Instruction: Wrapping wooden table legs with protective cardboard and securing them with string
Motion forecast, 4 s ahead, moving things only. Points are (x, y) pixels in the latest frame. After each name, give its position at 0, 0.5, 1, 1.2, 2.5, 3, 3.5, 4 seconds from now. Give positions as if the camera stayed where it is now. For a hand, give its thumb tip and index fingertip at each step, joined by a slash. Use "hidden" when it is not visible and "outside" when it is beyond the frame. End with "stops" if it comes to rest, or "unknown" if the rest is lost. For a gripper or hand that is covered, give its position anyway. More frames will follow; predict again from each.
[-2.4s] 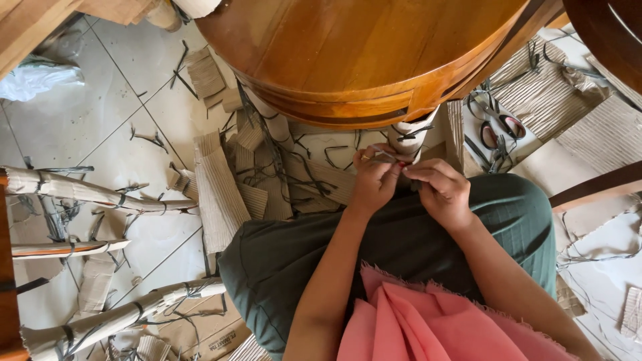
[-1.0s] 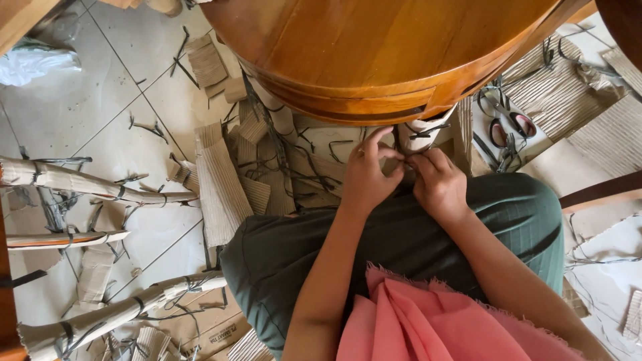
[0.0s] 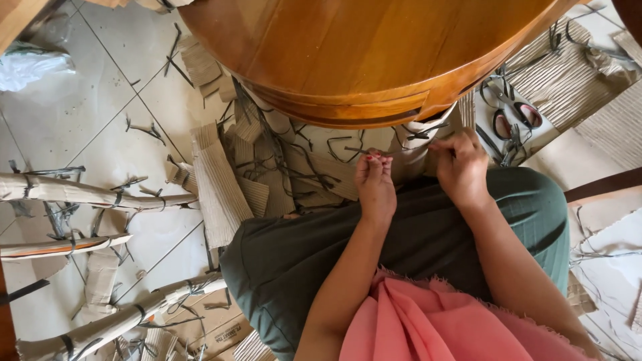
dark plastic string: (406, 151) (409, 148) (420, 153) (423, 159) (406, 152) (409, 154) (406, 152) (402, 147)
left hand: (371, 155)/(377, 161) (398, 152)/(397, 147) (414, 151)/(407, 146) (414, 154)/(415, 150) (402, 154)/(399, 154) (406, 155)/(407, 159) (406, 150)/(405, 150) (401, 149)/(392, 133)
right hand: (430, 141)/(437, 146) (427, 140)/(440, 141) (435, 154)/(437, 153) (427, 168)/(430, 164) (415, 153)/(411, 156) (418, 150)/(414, 151) (415, 158)/(412, 156) (430, 161)/(413, 155)

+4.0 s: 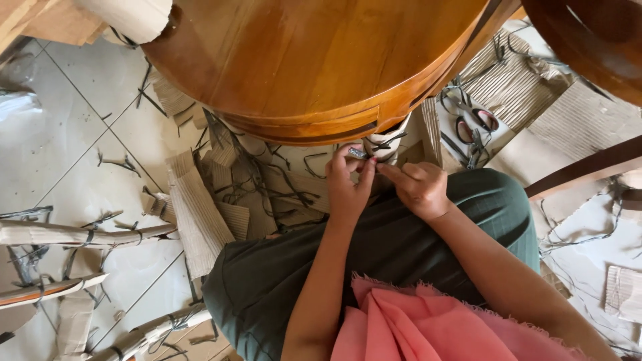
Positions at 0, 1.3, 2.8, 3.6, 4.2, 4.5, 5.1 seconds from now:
dark plastic string: (371, 159) (378, 169) (386, 164) stops
dark plastic string: hidden hidden (297, 191) (293, 181) (322, 197) (333, 207) (335, 209)
left hand: (371, 161)/(361, 147) (365, 171)/(342, 159) (328, 243)/(319, 232) (331, 240)/(322, 235) (304, 204)/(307, 200) (337, 208)/(339, 227) (325, 195)/(332, 188)
right hand: (398, 170)/(383, 166) (390, 166)/(385, 167) (298, 191)/(305, 188) (295, 195)/(305, 192) (330, 201)/(332, 200) (355, 224)/(360, 218) (349, 219)/(347, 215)

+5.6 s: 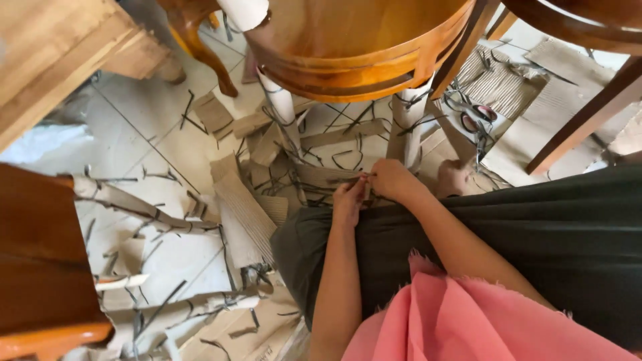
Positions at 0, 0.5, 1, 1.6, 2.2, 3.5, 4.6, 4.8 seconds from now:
dark plastic string: (361, 178) (399, 163) (392, 161) (386, 167) (388, 160) (423, 158) (410, 164) (411, 167)
left hand: (363, 177)/(361, 186) (387, 165)/(385, 169) (383, 160)/(382, 169) (392, 166)/(387, 167) (397, 161)/(389, 148) (420, 159)/(399, 150) (393, 164)/(392, 157) (395, 166)/(394, 157)
right hand: (370, 177)/(378, 190) (415, 166)/(413, 160) (415, 162)/(412, 159) (483, 131)/(480, 126) (478, 120)/(476, 117) (430, 160)/(429, 160) (423, 149)/(420, 145) (424, 151)/(424, 146)

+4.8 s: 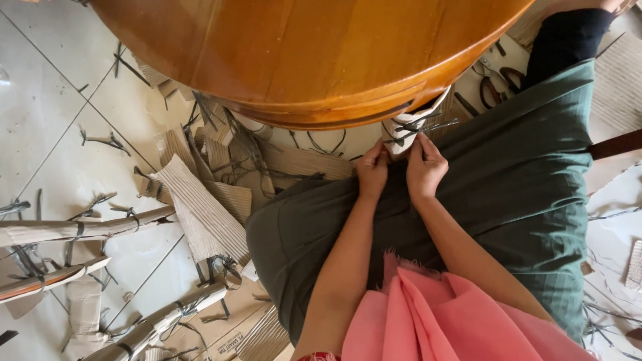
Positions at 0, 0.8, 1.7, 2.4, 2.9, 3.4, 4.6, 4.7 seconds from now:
left hand: (383, 150)/(383, 138) (387, 136)/(384, 116) (388, 155)/(380, 151) (405, 150)/(403, 151) (408, 144)/(404, 154) (402, 169)/(393, 161) (408, 162)/(413, 160) (403, 161)/(414, 160)
right hand: (420, 141)/(421, 133) (410, 132)/(401, 133) (417, 156)/(414, 144) (422, 155)/(423, 155) (414, 163)/(409, 147) (412, 159)/(413, 142) (416, 168)/(411, 154) (415, 168)/(409, 159)

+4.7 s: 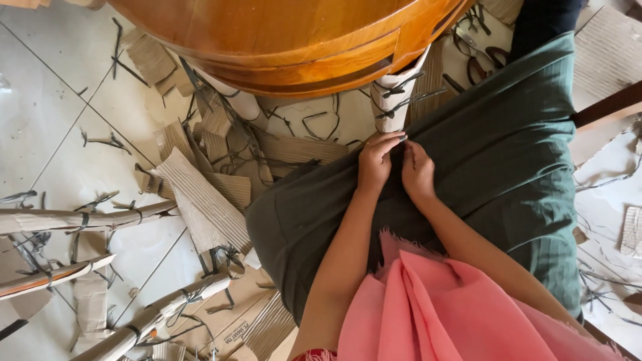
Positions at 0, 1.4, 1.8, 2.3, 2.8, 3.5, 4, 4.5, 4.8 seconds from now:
dark plastic string: (403, 139) (397, 145) (392, 142) (388, 142) (387, 143) (386, 149) (390, 143) stops
left hand: (396, 139)/(406, 137) (390, 145)/(397, 145) (391, 142)/(389, 140) (384, 158)/(375, 134) (383, 145)/(375, 133) (365, 144)/(370, 142) (368, 138)/(372, 146) (388, 141)/(385, 143) (392, 139)/(390, 142)
right hand: (408, 147)/(402, 139) (398, 149)/(403, 132) (397, 145)/(395, 146) (396, 145)/(391, 146) (393, 146)/(392, 146) (405, 145)/(404, 146) (407, 132)/(407, 132) (408, 136)/(408, 135) (398, 150)/(396, 147)

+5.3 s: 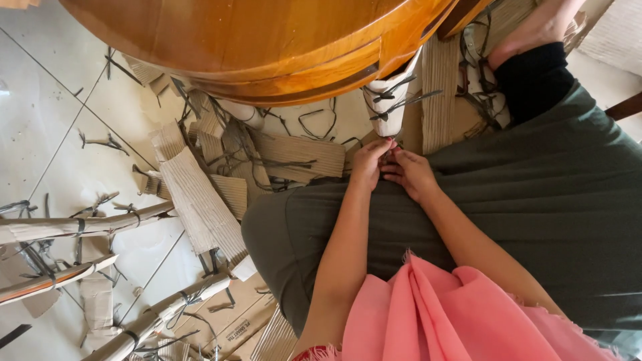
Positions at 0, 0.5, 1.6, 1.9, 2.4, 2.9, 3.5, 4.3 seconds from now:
left hand: (394, 139)/(392, 140) (397, 142)/(391, 142) (393, 147)/(390, 143) (391, 147)/(387, 144) (391, 148)/(387, 145) (394, 147)/(391, 142) (391, 146)/(389, 146) (381, 140)/(382, 141)
right hand: (397, 151)/(388, 153) (397, 144)/(399, 145) (395, 146)/(390, 141) (391, 145)/(397, 137) (389, 143)/(393, 138) (395, 143)/(396, 140) (392, 148)/(396, 147) (396, 147)/(400, 141)

